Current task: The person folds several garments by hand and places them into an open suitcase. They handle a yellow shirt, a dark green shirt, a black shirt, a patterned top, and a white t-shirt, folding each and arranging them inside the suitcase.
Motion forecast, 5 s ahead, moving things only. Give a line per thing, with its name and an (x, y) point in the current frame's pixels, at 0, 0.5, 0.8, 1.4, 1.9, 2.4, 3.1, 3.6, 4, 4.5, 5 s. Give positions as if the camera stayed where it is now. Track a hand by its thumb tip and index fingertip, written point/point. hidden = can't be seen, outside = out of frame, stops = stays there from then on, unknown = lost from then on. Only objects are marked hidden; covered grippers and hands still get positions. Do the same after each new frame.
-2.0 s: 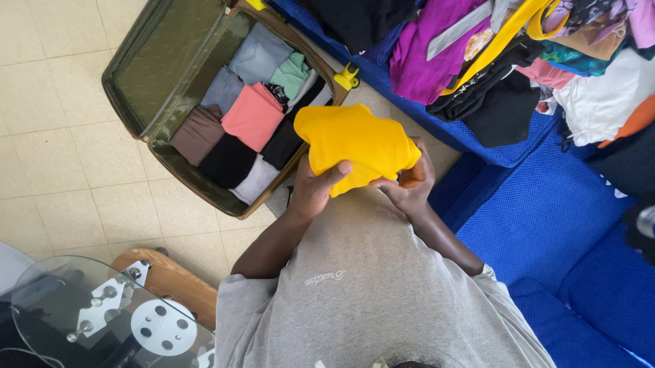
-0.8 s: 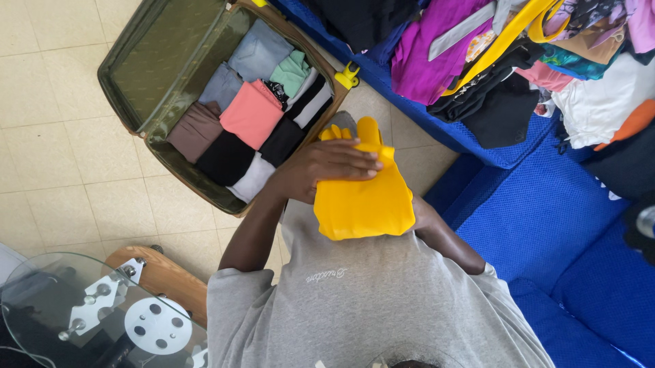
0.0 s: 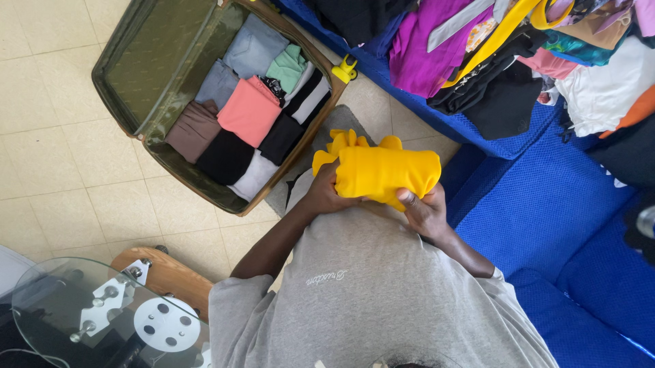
yellow shirt: (381, 172) (368, 134) (359, 126) (362, 134) (365, 126) (361, 116) (339, 124) (304, 76) (301, 72) (284, 70) (305, 94)
left hand: (366, 199)/(364, 160) (355, 162)/(353, 135) (345, 136)/(348, 117) (346, 136)/(354, 118) (357, 125)/(366, 91) (349, 108)/(336, 77) (329, 124)/(320, 96) (271, 72)/(269, 51) (259, 74)/(250, 54) (247, 83)/(243, 57) (283, 106)/(284, 86)
right hand: (401, 193)/(392, 172) (424, 160)/(391, 123) (375, 160)/(375, 146) (384, 147)/(382, 109) (408, 156)/(386, 103) (365, 136)/(368, 100) (364, 112)/(354, 96) (347, 135)/(346, 115) (387, 121)/(386, 104) (362, 145)/(364, 115) (396, 111)/(355, 109)

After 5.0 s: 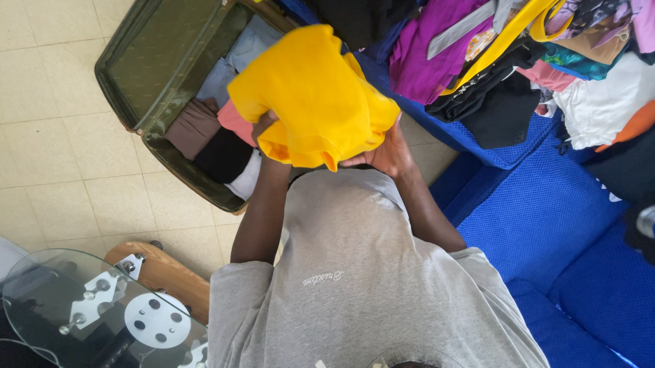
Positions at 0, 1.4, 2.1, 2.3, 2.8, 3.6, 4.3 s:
yellow shirt: (312, 97) (361, 124) (357, 120) (368, 115) (331, 136) (390, 106) (463, 90)
left hand: (290, 108)/(291, 88) (326, 139)/(308, 127) (320, 132)/(317, 114) (290, 147)/(297, 121) (301, 154)/(302, 115) (342, 137)/(330, 99) (389, 140)/(374, 51)
right hand: (402, 118)/(361, 114) (385, 126)/(386, 97) (398, 123)/(401, 105) (481, 111)/(478, 90) (425, 135)/(418, 108) (415, 120)/(413, 77) (499, 141)/(485, 87)

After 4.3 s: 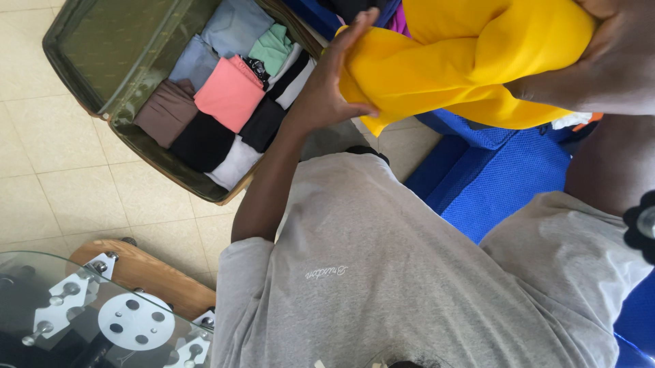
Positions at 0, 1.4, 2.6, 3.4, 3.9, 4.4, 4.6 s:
yellow shirt: (461, 61) (403, 124) (398, 142) (358, 134) (358, 175) (335, 174) (279, 127)
left hand: (380, 120)/(362, 21) (342, 77)/(355, 70) (344, 114)/(356, 114) (300, 130)/(322, 117) (319, 190)/(331, 173) (298, 188)/(306, 169) (252, 156)/(253, 135)
right hand: (501, 115)/(487, 56) (481, 194)/(457, 144) (434, 137)/(406, 105) (387, 142)/(384, 103) (393, 170)/(379, 152) (360, 160)/(353, 145) (297, 112)/(288, 93)

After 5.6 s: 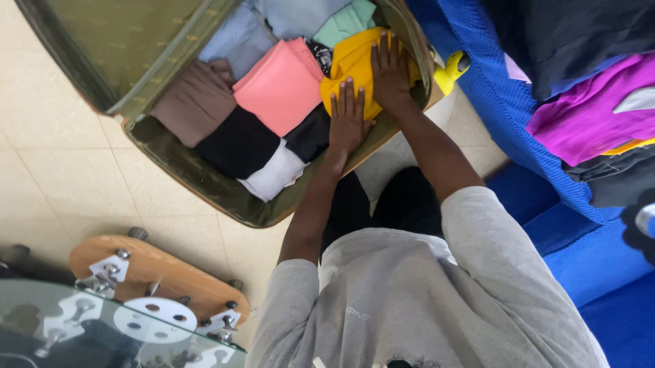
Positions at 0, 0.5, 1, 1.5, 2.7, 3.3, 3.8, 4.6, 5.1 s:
dark green speckled shirt: hidden hidden outside outside outside (461, 146) (417, 185) (395, 146) (317, 14)
left hand: (375, 121)/(359, 82) (374, 115)/(359, 76) (579, 94)/(604, 82) outside outside (421, 152)/(402, 123) (389, 185)/(393, 161) (345, 162)/(343, 139) (291, 10)/outside
right hand: (375, 75)/(373, 41) (365, 100)/(365, 65) (496, 152)/(506, 134) (530, 165)/(539, 150) (652, 118)/(626, 63) (485, 146)/(471, 124) (461, 246)/(474, 186) (411, 156)/(417, 128) outside

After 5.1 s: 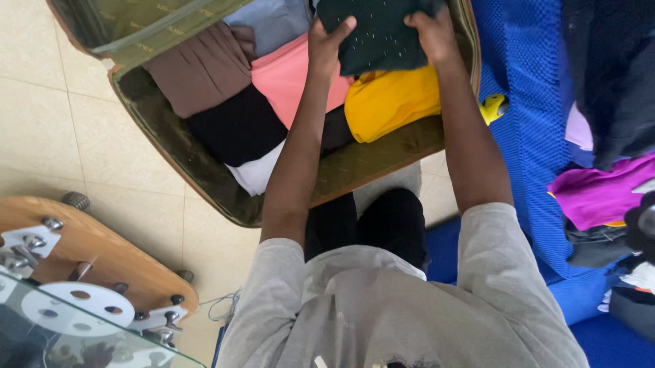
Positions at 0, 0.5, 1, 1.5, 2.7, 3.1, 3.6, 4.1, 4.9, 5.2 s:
dark green speckled shirt: (381, 33) outside (360, 0) outside stops
black shirt with red sequin design: hidden hidden hidden hidden hidden (636, 199) (610, 259) (653, 301) (628, 237) outside
left hand: (355, 19)/outside (358, 36)/outside (356, 53)/outside (364, 48)/(340, 8) (560, 244)/(569, 231) (578, 187)/(573, 145) (636, 323)/(636, 280) (629, 309)/(632, 246) (610, 258)/(621, 229) (626, 297)/(642, 265)
right hand: (410, 13)/outside outside outside (386, 92)/(390, 54) unknown

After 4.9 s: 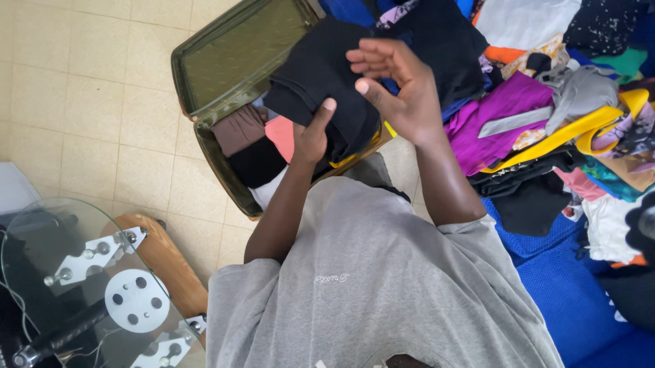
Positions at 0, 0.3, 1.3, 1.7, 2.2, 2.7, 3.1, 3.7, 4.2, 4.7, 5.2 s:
black shirt with red sequin design: (327, 87) (330, 67) (348, 71) (347, 72) (340, 68) (334, 62) (339, 65) (348, 50) (367, 65) (354, 108) (388, 110)
left hand: (331, 103)/(327, 86) (349, 124)/(347, 104) (249, 94)/(263, 76) (242, 79)/(253, 73) (229, 61)/(237, 47) (226, 52)/(236, 32) (234, 46)/(253, 48) (291, 85)/(304, 57) (342, 101)/(319, 59) (294, 109)/(288, 73) (357, 152)/(361, 140)
right hand: (351, 94)/(365, 32) (347, 95)/(353, 73) (420, 64)/(441, 42) (432, 36)/(481, 3) unknown

